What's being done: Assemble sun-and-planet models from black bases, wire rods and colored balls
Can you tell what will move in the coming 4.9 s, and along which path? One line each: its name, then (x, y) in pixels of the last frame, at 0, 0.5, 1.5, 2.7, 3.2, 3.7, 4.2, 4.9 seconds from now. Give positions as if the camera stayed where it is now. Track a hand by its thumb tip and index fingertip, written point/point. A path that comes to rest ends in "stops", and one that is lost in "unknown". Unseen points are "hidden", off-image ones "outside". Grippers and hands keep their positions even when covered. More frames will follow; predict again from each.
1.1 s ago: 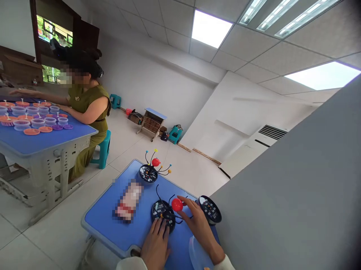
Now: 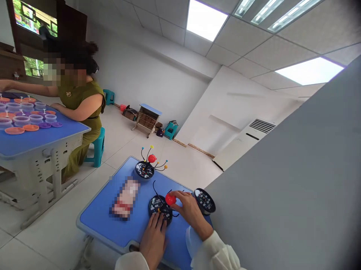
tiny orange ball: (216, 246) (216, 246) (199, 227) (178, 207) stops
tiny red ball: hidden (201, 228) hidden hidden hidden hidden hidden (181, 227)
left hand: (164, 235)/(166, 220) (161, 231)/(166, 220) (173, 222)/(168, 220) (176, 204)/(173, 205) (175, 205)/(172, 206) (168, 210)/(167, 212) (172, 222)/(171, 216) (175, 219)/(173, 220)
right hand: (169, 202)/(167, 195) (219, 222)/(212, 220) (204, 228)/(195, 221) (183, 205)/(175, 204) (178, 203)/(173, 209) (213, 213)/(205, 208) (193, 231)/(188, 231) (186, 225)/(181, 222)

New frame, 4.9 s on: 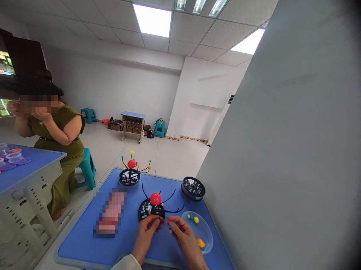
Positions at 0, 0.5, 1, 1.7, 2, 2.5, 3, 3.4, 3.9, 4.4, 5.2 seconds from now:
tiny red ball: (169, 222) (160, 217) (159, 217) (159, 216) (159, 216) (159, 216) hidden hidden hidden hidden (160, 209)
small blue ball: hidden hidden hidden hidden (179, 213) (170, 213) (152, 206) stops
small yellow ball: (189, 217) (189, 217) (189, 217) (189, 217) (189, 217) (189, 217) (189, 217) (189, 217) (189, 217) (189, 217) (188, 207)
left hand: (160, 217)/(162, 218) (160, 215)/(162, 217) (159, 214)/(161, 217) (147, 202)/(145, 199) (148, 203)/(148, 201) (150, 208)/(152, 207) (150, 208)/(153, 209) (151, 208)/(154, 209) (151, 207)/(153, 210) (149, 207)/(151, 208) (145, 230)/(150, 219)
right hand: (170, 218)/(167, 217) (160, 213)/(158, 213) (157, 214)/(154, 215) (187, 225)/(183, 228) (180, 214)/(176, 209) (172, 211)/(169, 209) (152, 205)/(150, 204) (151, 204)/(149, 204) (150, 206)/(146, 208) (152, 205)/(146, 205) (192, 216)/(189, 218)

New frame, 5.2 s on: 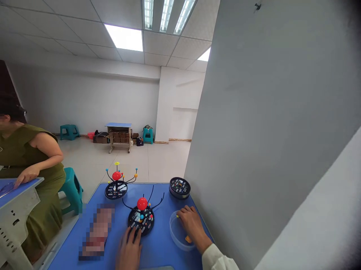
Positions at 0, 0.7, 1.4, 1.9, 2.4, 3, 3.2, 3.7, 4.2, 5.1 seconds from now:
large red ball: (142, 204) (153, 207) (153, 207) (153, 207) (153, 207) (153, 207) (153, 207) (151, 211) (154, 209) (154, 209)
black round base with wire rods: (141, 221) (151, 225) (151, 225) (151, 225) (151, 225) (151, 225) (151, 225) (149, 230) (151, 226) (151, 226)
tiny red ball: (151, 217) (164, 205) (164, 205) (164, 205) (164, 205) (164, 205) (164, 205) (156, 201) (154, 199) (154, 199)
small blue ball: (142, 216) (162, 213) (162, 213) (162, 213) (162, 213) (162, 213) (162, 213) (161, 209) (161, 204) (161, 204)
small yellow ball: (175, 207) (172, 198) (147, 200) (147, 200) (147, 200) (146, 204) (146, 204) (143, 215) (149, 217) (149, 217)
medium blue ball: (175, 217) (175, 217) (175, 217) (175, 217) (175, 217) (175, 217) (175, 217) (176, 217) (177, 218) (171, 236)
left hand: (136, 242)/(141, 229) (132, 204)/(135, 201) (146, 200)/(148, 200) (148, 202)/(149, 200) (147, 201)/(148, 198) (141, 208)/(145, 205) (141, 221)/(144, 217) (136, 241)/(142, 235) (140, 221)/(144, 218) (163, 250)/(168, 247)
right hand: (180, 215)/(177, 218) (171, 197)/(169, 196) (147, 196)/(145, 200) (146, 196)/(144, 201) (144, 198)/(143, 200) (165, 191)/(161, 191) (181, 211)/(176, 215) (177, 217)/(175, 220) (177, 216)/(174, 214) (172, 232)/(168, 230)

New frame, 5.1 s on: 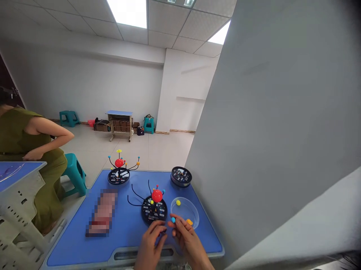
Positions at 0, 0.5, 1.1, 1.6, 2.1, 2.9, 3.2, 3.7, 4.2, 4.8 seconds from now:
large red ball: (157, 196) (157, 196) (157, 196) (157, 196) (157, 196) (155, 189) stops
black round base with wire rods: (154, 211) (154, 211) (154, 211) (154, 211) (154, 211) (153, 204) stops
tiny red ball: (157, 187) (157, 187) (157, 187) (157, 187) (157, 187) (147, 185) stops
small blue ball: (164, 191) (164, 191) (164, 191) (164, 191) (164, 191) (154, 183) stops
small yellow ball: (152, 202) (152, 202) (152, 202) (152, 202) (152, 202) (160, 197) (162, 194) stops
medium blue ball: (173, 220) (172, 222) (168, 226) (167, 231) (166, 228) (178, 199) (178, 194) stops
large yellow ball: (178, 202) (178, 202) (178, 202) (178, 202) (178, 202) (194, 207) (191, 212) (168, 217) (147, 214) (147, 218)
left hand: (165, 232)/(170, 229) (164, 230)/(169, 232) (165, 229)/(170, 236) (163, 230)/(169, 233) (153, 229)/(157, 217) (159, 229)/(161, 213) (163, 237)/(167, 235) (141, 225)/(144, 220) (145, 221)/(150, 224) (145, 222)/(151, 223)
right hand: (175, 217)/(171, 214) (173, 219)/(169, 215) (168, 224)/(165, 222) (164, 230)/(159, 230) (182, 205)/(181, 202) (197, 206)/(193, 201) (196, 213)/(191, 207) (172, 216)/(168, 210) (148, 213)/(145, 209) (145, 218)/(141, 216)

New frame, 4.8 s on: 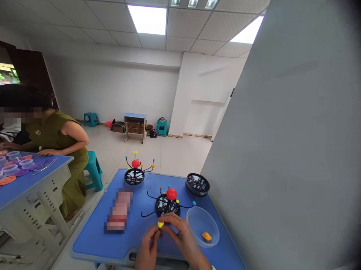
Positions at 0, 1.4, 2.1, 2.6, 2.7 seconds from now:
tiny red ball: (161, 189) (161, 189) (156, 198) stops
small blue ball: (169, 186) (169, 186) (160, 190) stops
medium blue ball: (194, 203) (194, 203) (182, 187) stops
large yellow ball: (161, 224) (158, 226) (184, 228) (189, 227) (190, 227)
small blue ball: hidden hidden hidden (188, 225) (174, 231)
left hand: (160, 228)/(165, 229) (154, 228)/(160, 220) (169, 235)/(172, 222) unknown
right hand: (161, 224)/(157, 221) (220, 246)/(204, 236) (201, 213)/(193, 212) (189, 222)/(185, 220) (176, 231)/(173, 226)

